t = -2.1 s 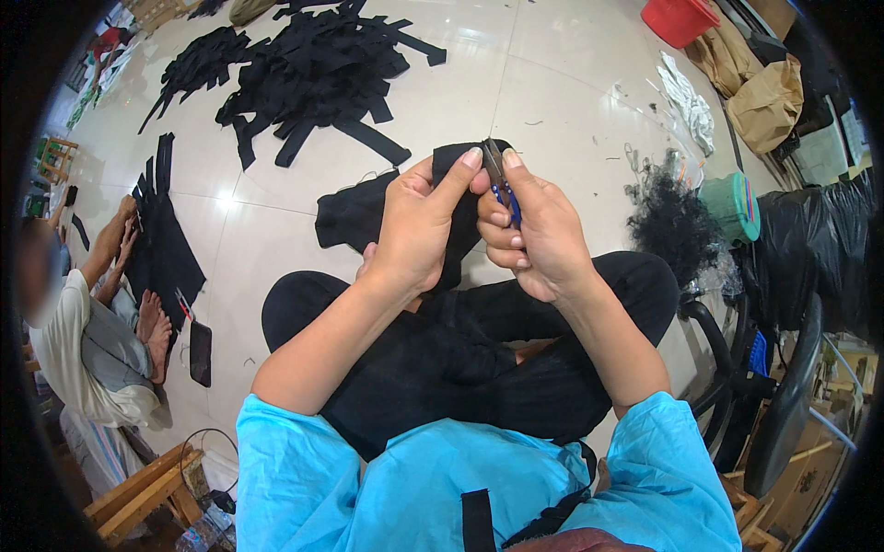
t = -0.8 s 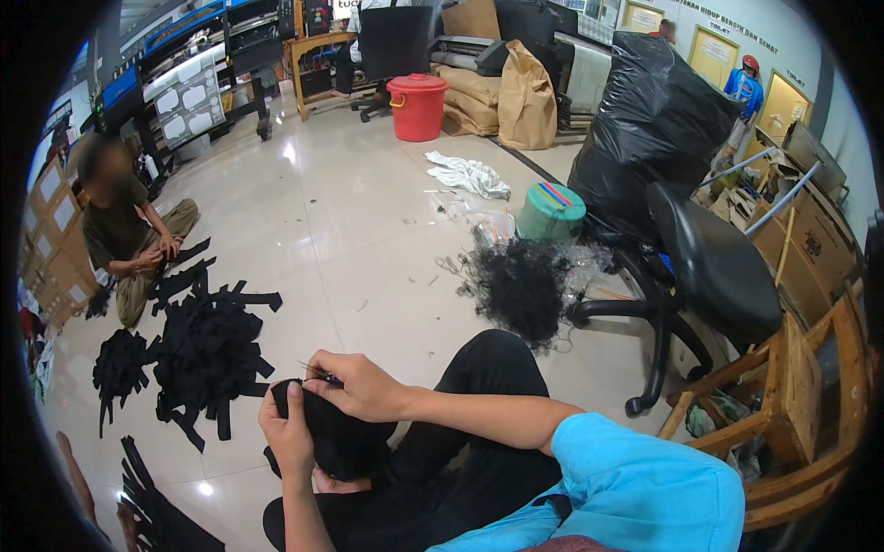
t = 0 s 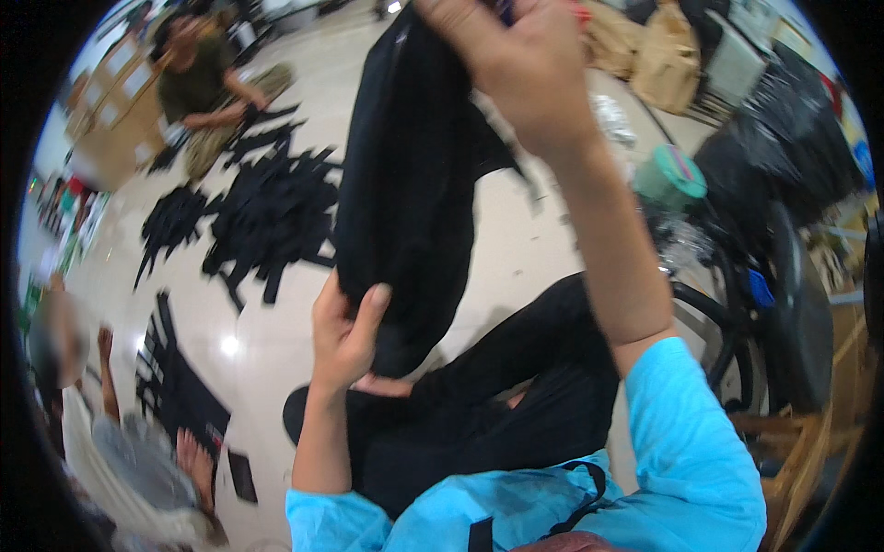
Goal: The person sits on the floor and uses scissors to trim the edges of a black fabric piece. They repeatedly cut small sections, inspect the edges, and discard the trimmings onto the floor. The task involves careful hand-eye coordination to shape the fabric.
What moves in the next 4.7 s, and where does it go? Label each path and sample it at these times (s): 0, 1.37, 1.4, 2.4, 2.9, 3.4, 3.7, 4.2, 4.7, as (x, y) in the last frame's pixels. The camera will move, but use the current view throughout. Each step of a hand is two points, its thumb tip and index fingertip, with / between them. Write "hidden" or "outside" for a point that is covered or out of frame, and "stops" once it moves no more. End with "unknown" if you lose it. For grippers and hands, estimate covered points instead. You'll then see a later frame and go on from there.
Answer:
black fabric piece: (407, 193) (389, 316) (391, 318) (403, 346) (409, 328) (412, 325) (412, 325) (417, 323) (416, 297)
blue-handled thread snips: (506, 11) (575, 173) (589, 183) (510, 244) (433, 303) (438, 302) (439, 301) (448, 299) (462, 268)
left hand: (386, 290)/(374, 250) (359, 265)/(369, 264) (358, 267)/(368, 266) (367, 268)/(380, 278) (394, 270)/(405, 273) (396, 269)/(413, 270) (401, 270)/(416, 273) (402, 272)/(415, 274) (443, 299)/(426, 268)
right hand: (417, 4)/(434, 11) (571, 192)/(568, 192) (581, 197)/(581, 196) (384, 281)/(381, 305) (433, 275)/(410, 310) (438, 273)/(416, 307) (433, 274)/(422, 307) (447, 269)/(434, 298) (429, 275)/(429, 280)

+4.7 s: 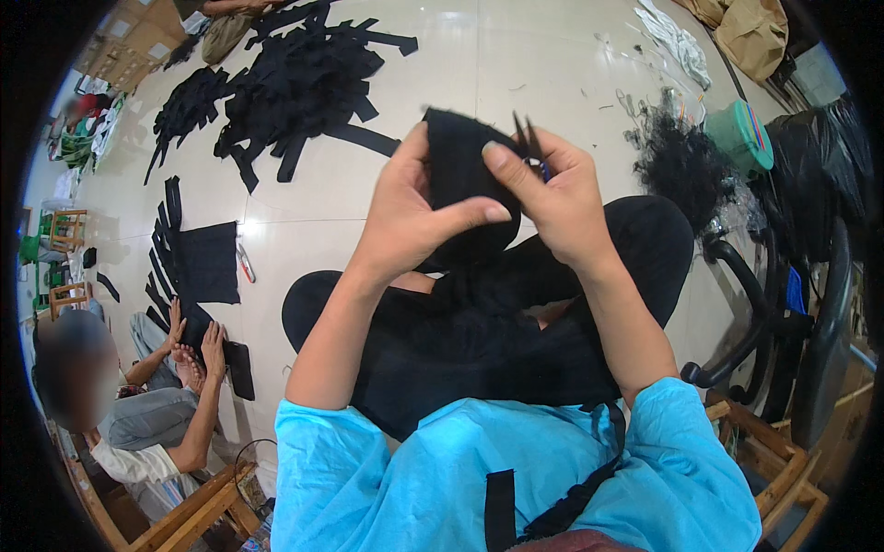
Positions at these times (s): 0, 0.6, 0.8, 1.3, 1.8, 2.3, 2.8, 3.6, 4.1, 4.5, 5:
black fabric piece: (467, 177) (483, 131) (452, 183) (464, 197) (456, 192) (455, 198) (456, 201) (462, 207) (467, 214) (490, 191) (525, 162)
blue-handled thread snips: (533, 152) (598, 64) (544, 113) (526, 144) (510, 168) (486, 184) (488, 179) (504, 161) (504, 166) (544, 142) (614, 119)
left hand: (504, 185)/(486, 143) (432, 135)/(446, 135) (414, 127)/(438, 132) (472, 158)/(471, 147) (429, 134)/(445, 142) (440, 133)/(461, 147) (445, 140)/(461, 151) (440, 149)/(450, 165) (452, 147)/(459, 157) (492, 174)/(486, 143) (506, 225)/(502, 207)
right hand: (490, 152)/(487, 160) (553, 46)/(543, 52) (499, 114)/(507, 105) (480, 149)/(487, 155) (517, 134)/(477, 170) (486, 153)/(469, 192) (485, 150)/(473, 188) (473, 176)/(488, 146) (475, 164)/(482, 178) (512, 133)/(509, 150) (583, 102)/(576, 111)

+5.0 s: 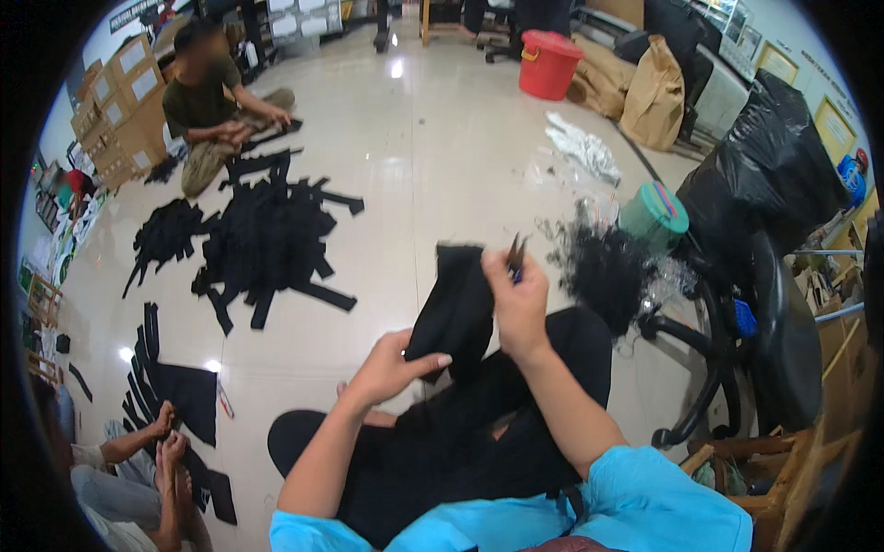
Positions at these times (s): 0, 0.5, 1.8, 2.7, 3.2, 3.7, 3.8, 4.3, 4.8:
black fabric piece: (453, 310) (436, 309) (410, 336) (412, 335) stops
blue-handled thread snips: (515, 261) (489, 268) (449, 315) (453, 309) (431, 310) (428, 312) (428, 312) (427, 313) (461, 311)
left hand: (446, 361)/(442, 347) (415, 311)/(427, 310) (376, 297)/(382, 312) (391, 302)/(393, 299) (382, 298)/(384, 299) (386, 299)/(386, 303) (386, 299)/(386, 304) (387, 301)/(386, 305) (399, 306)/(396, 304)
right hand: (488, 255)/(486, 262) (465, 269)/(458, 274) (432, 323)/(433, 314) (430, 324)/(433, 310) stops

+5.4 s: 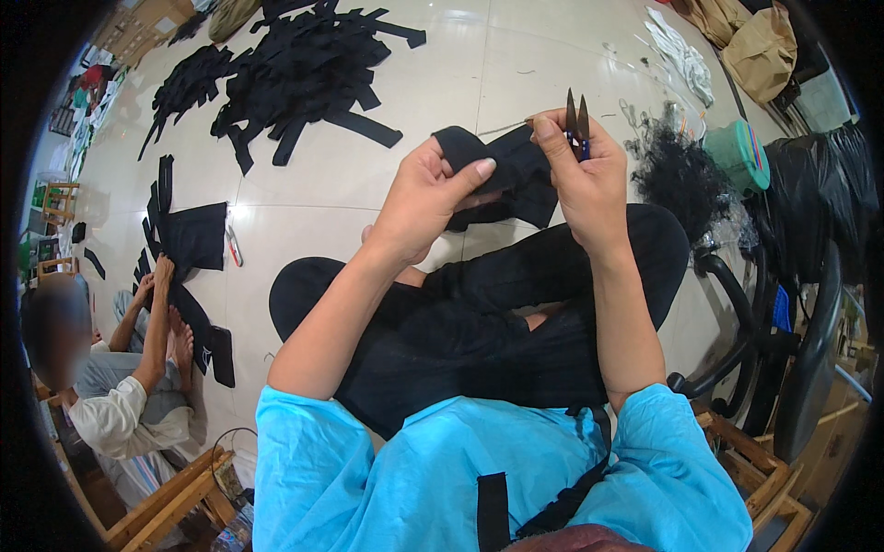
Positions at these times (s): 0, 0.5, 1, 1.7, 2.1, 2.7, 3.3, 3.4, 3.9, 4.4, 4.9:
black fabric piece: (504, 177) (502, 186) (493, 181) (484, 180) (483, 182) (481, 178) (482, 179) (483, 179) (489, 177) (501, 178) (490, 164)
blue-handled thread snips: (577, 130) (580, 131) (530, 152) (511, 175) (508, 174) (511, 171) (507, 171) (505, 171) (560, 173) (645, 125) (739, 150)
left hand: (489, 161)/(486, 156) (484, 225)/(499, 174) (475, 215)/(487, 159) (480, 205)/(486, 156) (476, 210)/(485, 153) (481, 206)/(487, 154) (486, 206)/(488, 165) (487, 207)/(489, 164) (485, 209)/(491, 159) (472, 216)/(477, 152) (472, 161)/(455, 111)
right hand: (538, 119)/(534, 126) (550, 129)/(533, 133) (533, 158)/(537, 155) (503, 182)/(521, 176) (499, 181)/(517, 171) (500, 178)/(519, 170) (497, 180)/(515, 173) (498, 178)/(514, 171) (512, 172)/(522, 155) (614, 117)/(607, 129) (722, 145)/(715, 144)

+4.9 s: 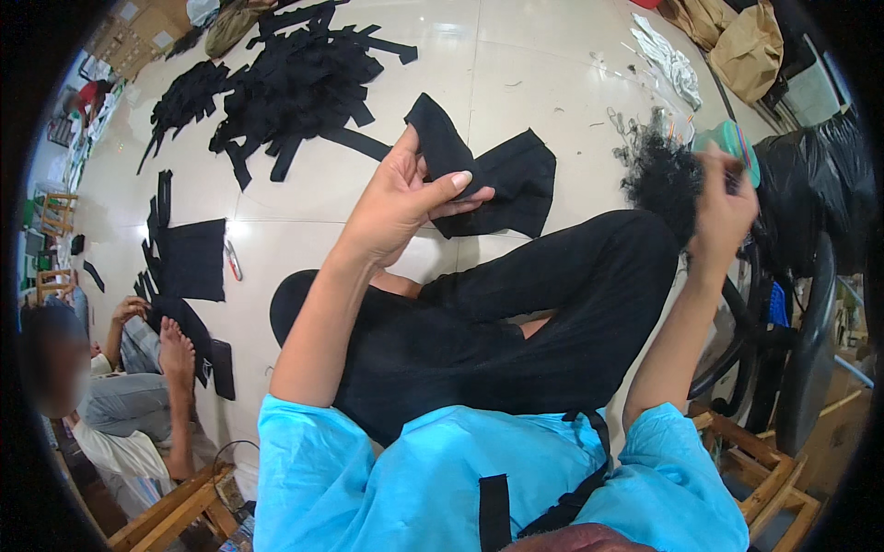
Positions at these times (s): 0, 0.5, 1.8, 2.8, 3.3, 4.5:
black fabric piece: (486, 177) (478, 163) (480, 169) (489, 175) (487, 169) (505, 191)
blue-handled thread snips: (728, 155) (544, 165) (516, 217) (512, 209) (512, 207) (556, 209)
left hand: (469, 174)/(453, 127) (479, 180)/(462, 136) (478, 178)/(430, 132) (493, 193)/(472, 149) (493, 188)/(472, 142) (445, 146)/(488, 174)
right hand: (710, 151)/(705, 150) (504, 164)/(518, 178) (531, 197)/(499, 224) (520, 197)/(502, 223) (522, 191)/(502, 218) (515, 200)/(527, 225)

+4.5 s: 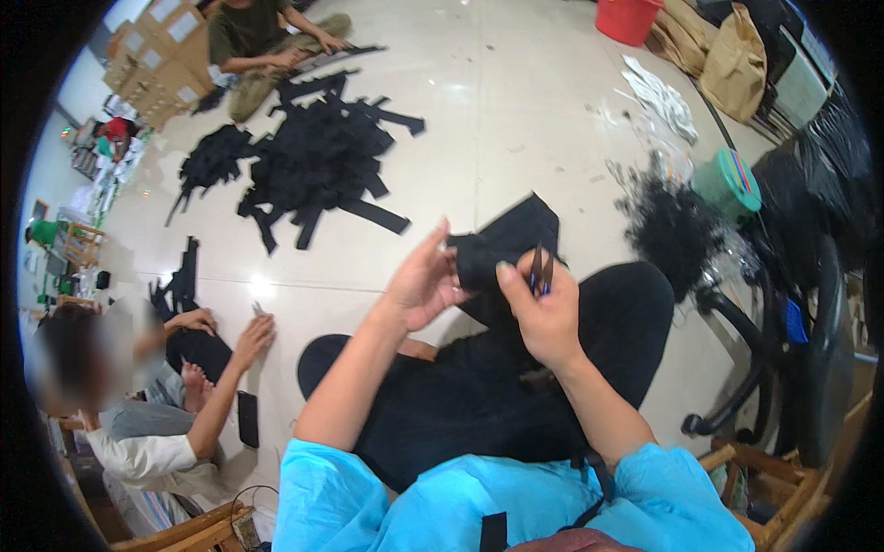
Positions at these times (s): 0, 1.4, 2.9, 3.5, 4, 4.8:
black fabric piece: (497, 259) (461, 328) (508, 347) (482, 357) (486, 416) outside
blue-handled thread snips: (540, 273) (541, 475) hidden hidden hidden hidden
left hand: (443, 222)/(485, 244) (451, 310)/(437, 308) (526, 283)/(530, 258) (554, 298)/(554, 262) (551, 322)/(588, 289) unknown
right hand: (502, 269)/(515, 290) (519, 499)/(526, 485) unknown

